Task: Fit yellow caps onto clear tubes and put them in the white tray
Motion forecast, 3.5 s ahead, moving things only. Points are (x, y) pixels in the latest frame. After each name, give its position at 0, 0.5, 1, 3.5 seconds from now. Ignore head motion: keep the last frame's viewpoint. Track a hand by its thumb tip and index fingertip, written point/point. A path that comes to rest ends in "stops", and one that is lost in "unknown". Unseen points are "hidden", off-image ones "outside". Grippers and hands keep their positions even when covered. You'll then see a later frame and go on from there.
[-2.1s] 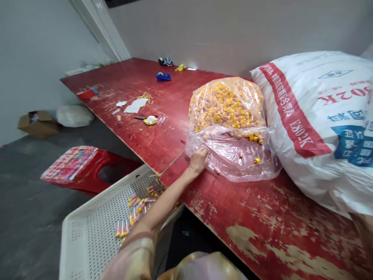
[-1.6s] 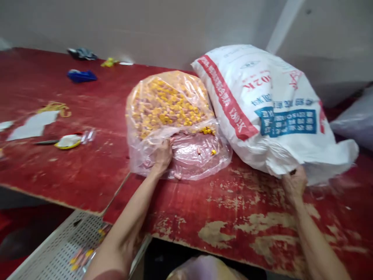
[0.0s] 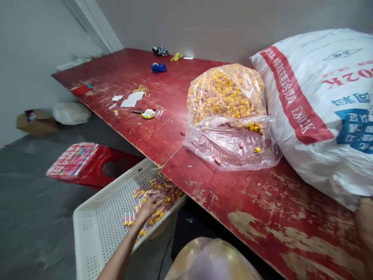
left hand: (165, 199)/(161, 206) (215, 142)/(218, 143) (226, 132)/(229, 131) (227, 126)/(227, 128)

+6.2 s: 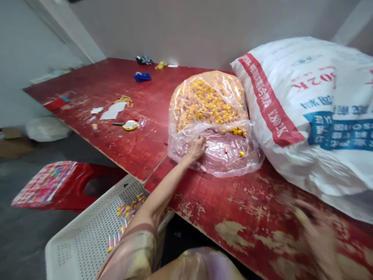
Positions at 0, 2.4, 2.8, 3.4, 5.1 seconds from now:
clear tube: hidden hidden (284, 210) (260, 192) hidden
left hand: (206, 142)/(209, 140) (213, 126)/(212, 126) (214, 129)/(213, 125) (222, 144)/(224, 145) (132, 218)/(134, 219)
right hand: (292, 205)/(292, 200) (333, 204)/(343, 203) (284, 204)/(286, 198) (259, 198)/(259, 189) unknown

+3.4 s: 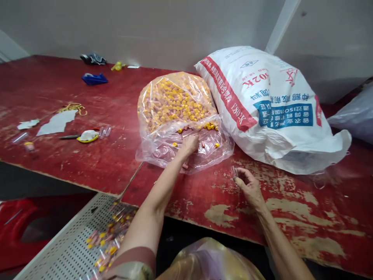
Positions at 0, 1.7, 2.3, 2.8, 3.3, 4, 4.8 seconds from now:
yellow cap with pink stem: hidden hidden hidden hidden (201, 176) (209, 209) hidden
left hand: (199, 141)/(201, 141) (111, 242)/(115, 242) (183, 132)/(185, 131) (184, 135)/(185, 131) (205, 178)/(204, 175) (201, 178)/(216, 179) (122, 232)/(116, 241)

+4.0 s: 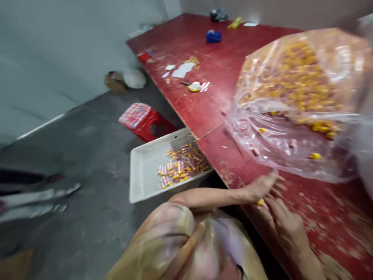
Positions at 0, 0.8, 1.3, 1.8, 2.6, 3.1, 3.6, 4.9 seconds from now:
yellow cap with pink stem: hidden hidden hidden hidden (304, 196) (302, 213) (272, 204) hidden
clear tube: hidden hidden hidden hidden (338, 231) (308, 222) (281, 212) hidden
left hand: (271, 172)/(284, 185) (186, 160)/(182, 163) (265, 121)/(269, 122) (270, 117)/(274, 117) (307, 197)/(300, 192) (306, 212)/(294, 203) (288, 183)/(289, 194) (200, 145)/(201, 145)

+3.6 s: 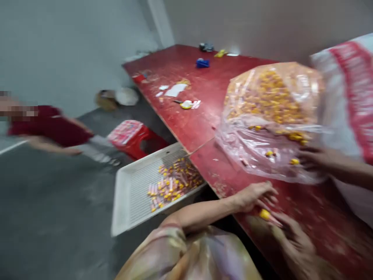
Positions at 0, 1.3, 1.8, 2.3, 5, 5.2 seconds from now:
left hand: (276, 191)/(279, 201) (190, 160)/(192, 159) (249, 125)/(252, 124) (258, 147)/(255, 147) (255, 126)/(256, 126) (253, 126)/(254, 125)

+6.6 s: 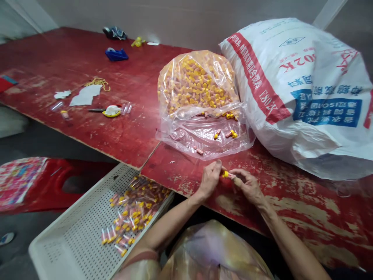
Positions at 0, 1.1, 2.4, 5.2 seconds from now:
left hand: (222, 159)/(228, 171) (149, 195)/(147, 201) (229, 134)/(230, 134) (198, 125)/(203, 124)

